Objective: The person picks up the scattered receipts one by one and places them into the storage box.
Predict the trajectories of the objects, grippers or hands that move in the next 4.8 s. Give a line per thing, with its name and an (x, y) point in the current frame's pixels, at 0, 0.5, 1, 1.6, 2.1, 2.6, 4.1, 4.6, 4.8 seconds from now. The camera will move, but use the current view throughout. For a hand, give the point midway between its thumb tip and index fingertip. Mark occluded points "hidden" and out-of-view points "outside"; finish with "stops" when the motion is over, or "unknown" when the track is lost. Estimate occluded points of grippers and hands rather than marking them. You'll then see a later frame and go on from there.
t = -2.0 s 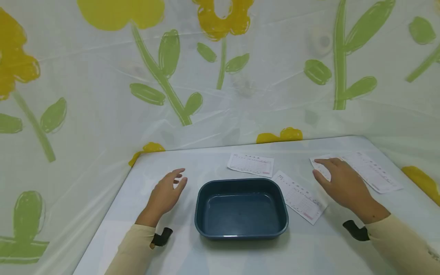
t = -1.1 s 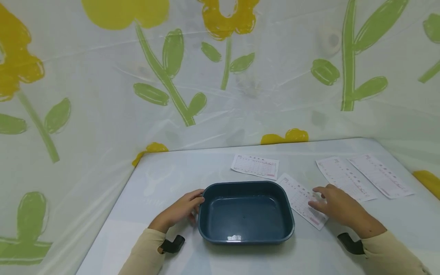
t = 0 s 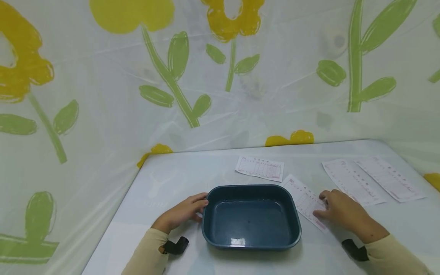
white paper receipt: (306, 201) (309, 203) (309, 198) (308, 184) (301, 183) (284, 196) (244, 216) (244, 220) (245, 221)
right hand: (317, 208) (318, 206) (325, 196) (331, 184) (327, 183) (310, 194) (258, 208) (255, 211) (255, 212)

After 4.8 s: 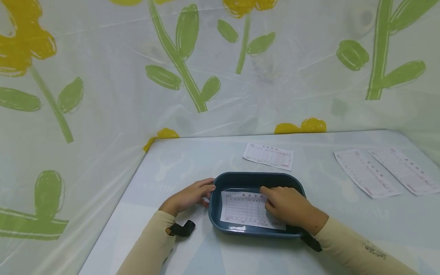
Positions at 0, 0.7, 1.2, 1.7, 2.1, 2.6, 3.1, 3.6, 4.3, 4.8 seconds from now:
white paper receipt: (252, 210) (251, 211) (256, 219) stops
right hand: (264, 202) (261, 201) (279, 175) (292, 157) (286, 153) (283, 157) (282, 157) (285, 154) (291, 158) (295, 153)

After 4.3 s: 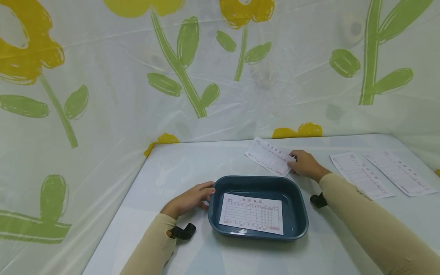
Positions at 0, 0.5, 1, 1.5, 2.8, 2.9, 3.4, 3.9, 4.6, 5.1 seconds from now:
white paper receipt: (270, 157) (273, 156) (279, 152) (277, 162) (254, 194) (254, 197) (249, 208) (250, 212) stops
right hand: (288, 161) (292, 157) (300, 155) (299, 163) (280, 191) (278, 193) (273, 202) (271, 207) (270, 211) (277, 190)

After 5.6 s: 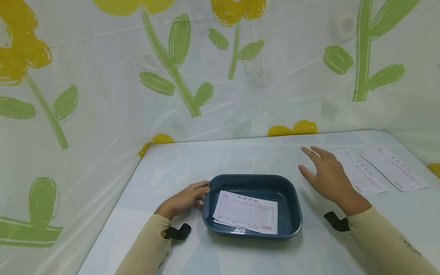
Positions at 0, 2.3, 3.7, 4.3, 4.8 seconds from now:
white paper receipt: (358, 172) (345, 162) (307, 158) (289, 171) (273, 186)
right hand: (301, 159) (358, 163) (324, 147) (305, 160) (287, 174)

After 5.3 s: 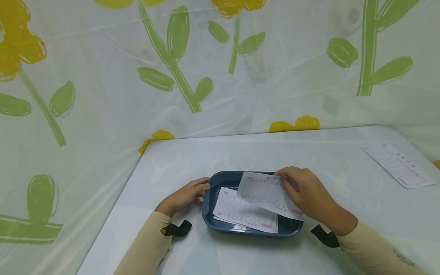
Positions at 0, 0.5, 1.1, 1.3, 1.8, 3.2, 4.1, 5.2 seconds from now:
white paper receipt: (269, 194) (270, 194) (273, 197) (274, 198) (272, 201) (255, 213) stops
right hand: (278, 179) (277, 182) (277, 187) (277, 187) (275, 188) (265, 203) (268, 209) (283, 180)

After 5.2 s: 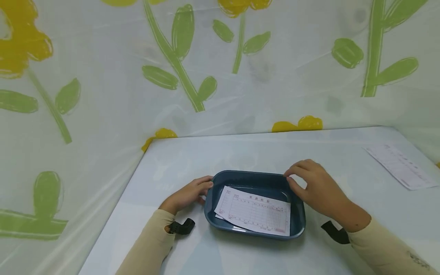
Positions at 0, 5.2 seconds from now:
white paper receipt: (401, 167) (372, 146)
right hand: (286, 181) (382, 157)

